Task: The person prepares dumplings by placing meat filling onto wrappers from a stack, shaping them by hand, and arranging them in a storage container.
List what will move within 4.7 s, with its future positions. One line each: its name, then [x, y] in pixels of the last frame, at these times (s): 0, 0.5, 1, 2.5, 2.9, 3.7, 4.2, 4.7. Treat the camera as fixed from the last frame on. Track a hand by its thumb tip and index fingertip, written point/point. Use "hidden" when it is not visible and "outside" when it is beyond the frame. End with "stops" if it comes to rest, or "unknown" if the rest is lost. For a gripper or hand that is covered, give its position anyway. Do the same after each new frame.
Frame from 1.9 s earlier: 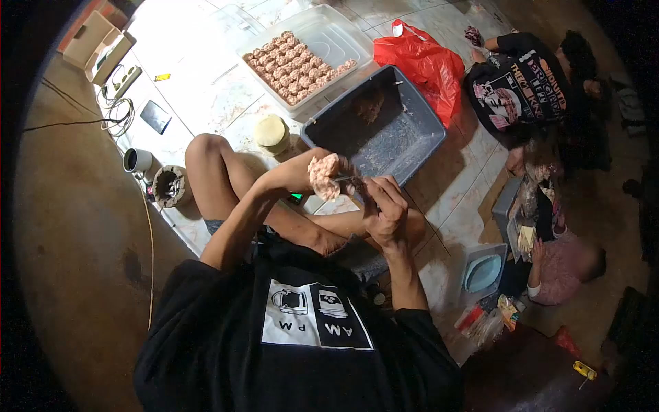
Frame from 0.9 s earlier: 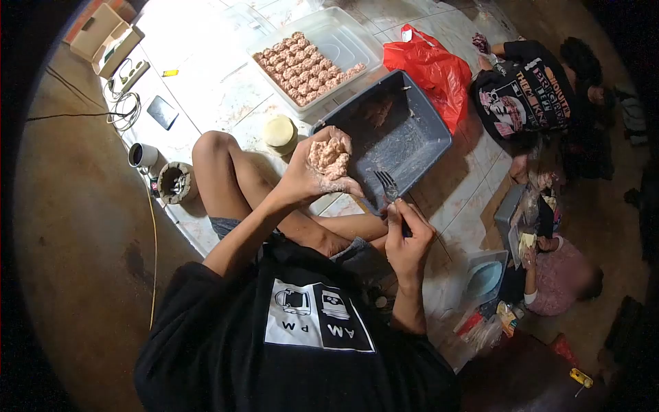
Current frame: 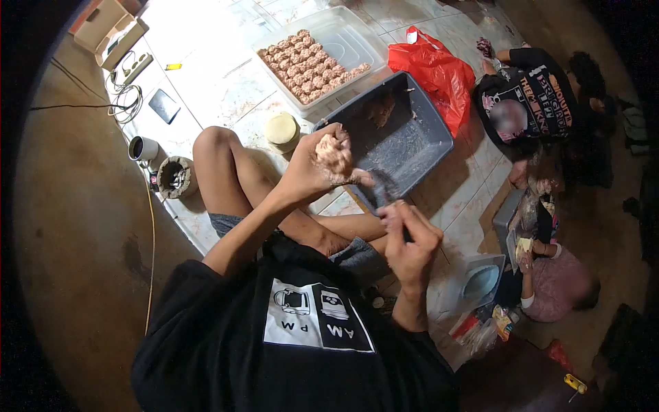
metal fork with blue handle: [386, 202] [377, 202] [471, 150] [418, 170] [387, 173] [379, 187] [367, 190] [397, 165]
meat dumpling: [333, 153] [348, 168] [347, 173] [331, 132] [332, 157] [336, 157] [337, 160] [273, 149]
left hand: [369, 182]/[351, 165] [361, 174]/[348, 160] [358, 187]/[348, 168] [361, 150]/[344, 135] [352, 167]/[340, 155] [366, 182]/[354, 166] [359, 184]/[352, 165] [313, 155]/[299, 149]
right hand: [392, 211]/[390, 205] [388, 204]/[390, 203] [449, 160]/[442, 158] [413, 178]/[409, 181] [380, 176]/[382, 175] [371, 195]/[372, 188] [372, 195]/[377, 201] [398, 161]/[400, 173]

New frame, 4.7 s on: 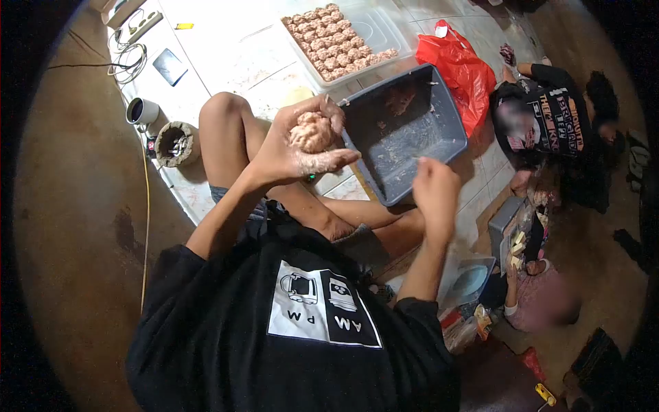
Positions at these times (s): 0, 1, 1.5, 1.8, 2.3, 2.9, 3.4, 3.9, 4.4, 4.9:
metal fork with blue handle: [417, 160] [377, 155] stops
meat dumpling: [311, 132] [268, 114] [295, 81] [298, 75] [353, 32] [405, 47] hidden hidden hidden hidden
meat dumpling: hidden [365, 38] [388, 39] [379, 34] [379, 34] [379, 34] hidden hidden hidden hidden
blue-green cloth: hidden hidden hidden hidden hidden hidden hidden [352, 294] [424, 292] [404, 121]
left hand: [357, 146]/[340, 136] [297, 102]/[273, 113] [328, 87]/[310, 83] [326, 82]/[309, 74] [277, 50]/[282, 47] [234, 81]/[247, 87] [232, 82]/[245, 82] [299, 95]/[324, 92] [385, 106]/[398, 113] [405, 95]/[413, 111]
right hand: [424, 159]/[422, 170] [372, 59]/[379, 44] [380, 31]/[395, 44] [385, 34]/[389, 25] [356, 36]/[355, 25] [393, 35]/[401, 34] [442, 64]/[456, 46] [391, 274]/[404, 284] [425, 293]/[439, 296] [431, 126]/[449, 134]

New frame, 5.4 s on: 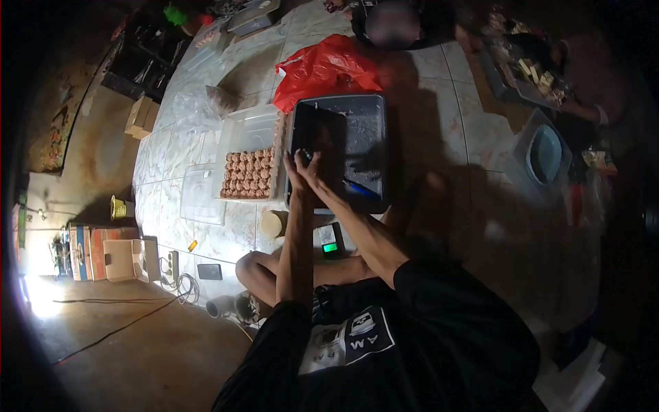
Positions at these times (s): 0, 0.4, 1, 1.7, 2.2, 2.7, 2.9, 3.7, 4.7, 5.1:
metal fork with blue handle: [353, 185] [353, 185] [353, 185] [353, 185] [353, 185] [353, 185] [353, 185] [353, 185] [349, 183] [329, 149]
blue-green cloth: [304, 157] [306, 154] [311, 151] [319, 136] [305, 148] [294, 142] [326, 149] [384, 105] [454, 202] [454, 202]
left hand: [284, 155]/[304, 148] [293, 154]/[314, 147] [313, 157]/[325, 148] [257, 163]/[299, 140] [279, 140]/[294, 131] [298, 138]/[299, 137] [332, 145]/[325, 137] [269, 195]/[251, 184] [264, 230]/[259, 225] [245, 218]/[257, 208]
right hand: [299, 152]/[320, 134] [303, 139]/[317, 126] [324, 126]/[316, 128] [326, 118]/[332, 128] [307, 147]/[321, 137] [340, 136]/[307, 152] [348, 126]/[331, 132] [387, 95]/[403, 93] [346, 188]/[349, 180] [333, 158]/[335, 156]

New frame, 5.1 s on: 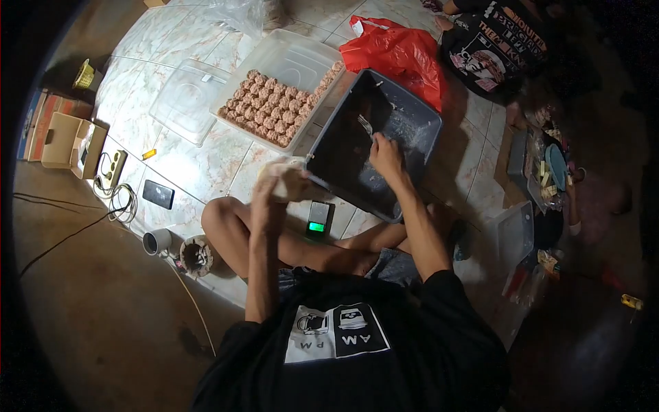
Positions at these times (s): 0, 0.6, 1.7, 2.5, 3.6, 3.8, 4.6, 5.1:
metal fork with blue handle: [372, 134] [354, 150] [383, 192] [370, 199] [349, 196] [363, 197] [383, 204] [394, 199]
round wrapper made into a meat dumpling: [291, 182] [325, 180] [314, 176] [333, 183] [319, 188] [319, 189] [353, 184] [349, 180]
left hand: [272, 170]/[288, 163] [317, 167]/[329, 168] [292, 160]/[316, 160] [310, 169]/[337, 165] [283, 177]/[323, 168] [287, 172]/[325, 167] [370, 187]/[363, 180] [379, 192]/[363, 176]
right hand: [372, 146]/[373, 144] [350, 154]/[351, 156] [389, 202]/[386, 194] [376, 205]/[374, 199] [352, 204]/[349, 198] [362, 200]/[363, 191] [384, 201]/[377, 200] [400, 206]/[398, 202]

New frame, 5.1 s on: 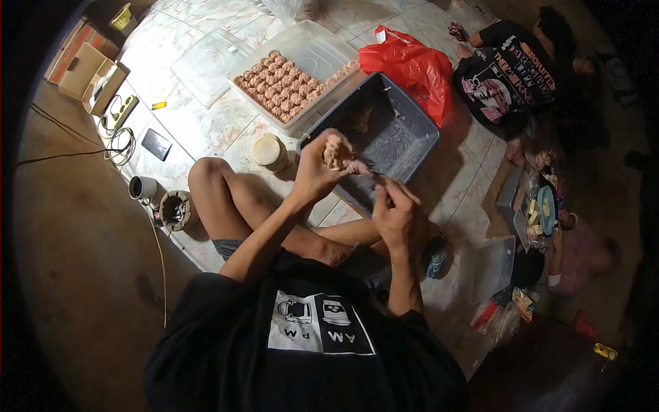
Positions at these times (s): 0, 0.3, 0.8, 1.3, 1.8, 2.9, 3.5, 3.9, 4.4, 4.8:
metal fork with blue handle: [375, 180] [379, 181] [373, 200] [369, 189] [388, 180] [379, 124] [397, 167] [361, 197] [356, 189] [374, 190]
round wrapper made into a meat dumpling: [336, 152] [333, 159] [336, 164] [337, 156] [335, 158] [305, 161] [319, 157] [336, 172] [326, 170] [332, 162]
left hand: [362, 170]/[350, 151] [358, 175]/[344, 140] [363, 183]/[348, 165] [365, 176]/[349, 161] [359, 174]/[338, 159] [333, 162]/[317, 162] [340, 168]/[328, 169] [336, 181]/[334, 167] [335, 176]/[326, 172] [339, 155]/[330, 154]
right hand: [380, 188]/[379, 184] [381, 193]/[381, 186] [373, 204]/[372, 200] [371, 199]/[373, 199] [392, 190]/[395, 190] [383, 119]/[384, 116] [388, 158]/[389, 159] [370, 200]/[371, 195] [360, 203]/[362, 197] [376, 192]/[377, 187]

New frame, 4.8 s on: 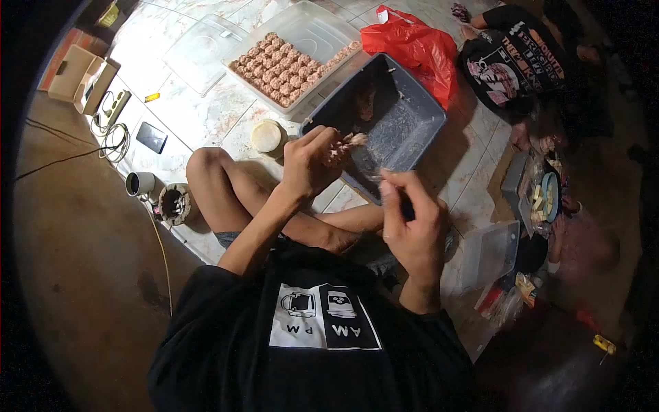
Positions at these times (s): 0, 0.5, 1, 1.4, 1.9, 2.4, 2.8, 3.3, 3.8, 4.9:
metal fork with blue handle: [381, 176] [392, 113] [404, 157] [379, 173] [393, 166] [364, 154] [361, 156] [361, 156] [361, 156] [399, 114]
round wrapper made into a meat dumpling: [339, 151] [319, 144] [311, 141] [338, 146] [259, 134] [277, 154] [337, 90] [318, 55] [311, 50] hidden
round pale dumpling wrapper: [266, 137] [266, 137] [266, 137] [266, 137] [266, 137] [266, 137] [266, 137] [263, 126] [265, 128] [304, 150]
left hand: [346, 143]/[337, 143] [339, 148]/[325, 137] [343, 154]/[330, 141] [351, 168]/[341, 154] [279, 127]/[266, 135] [304, 154]/[295, 155] [277, 124]/[262, 105] [273, 142]/[272, 135] [267, 147]/[267, 134] [292, 136]/[307, 139]
right hand: [389, 186]/[389, 180] [396, 112]/[396, 108] [397, 150]/[395, 147] [391, 180]/[392, 176] [387, 164]/[387, 164] [346, 155]/[342, 141] [338, 96]/[336, 78] [307, 51]/[316, 52] [326, 53]/[334, 53] [396, 127]/[399, 123]

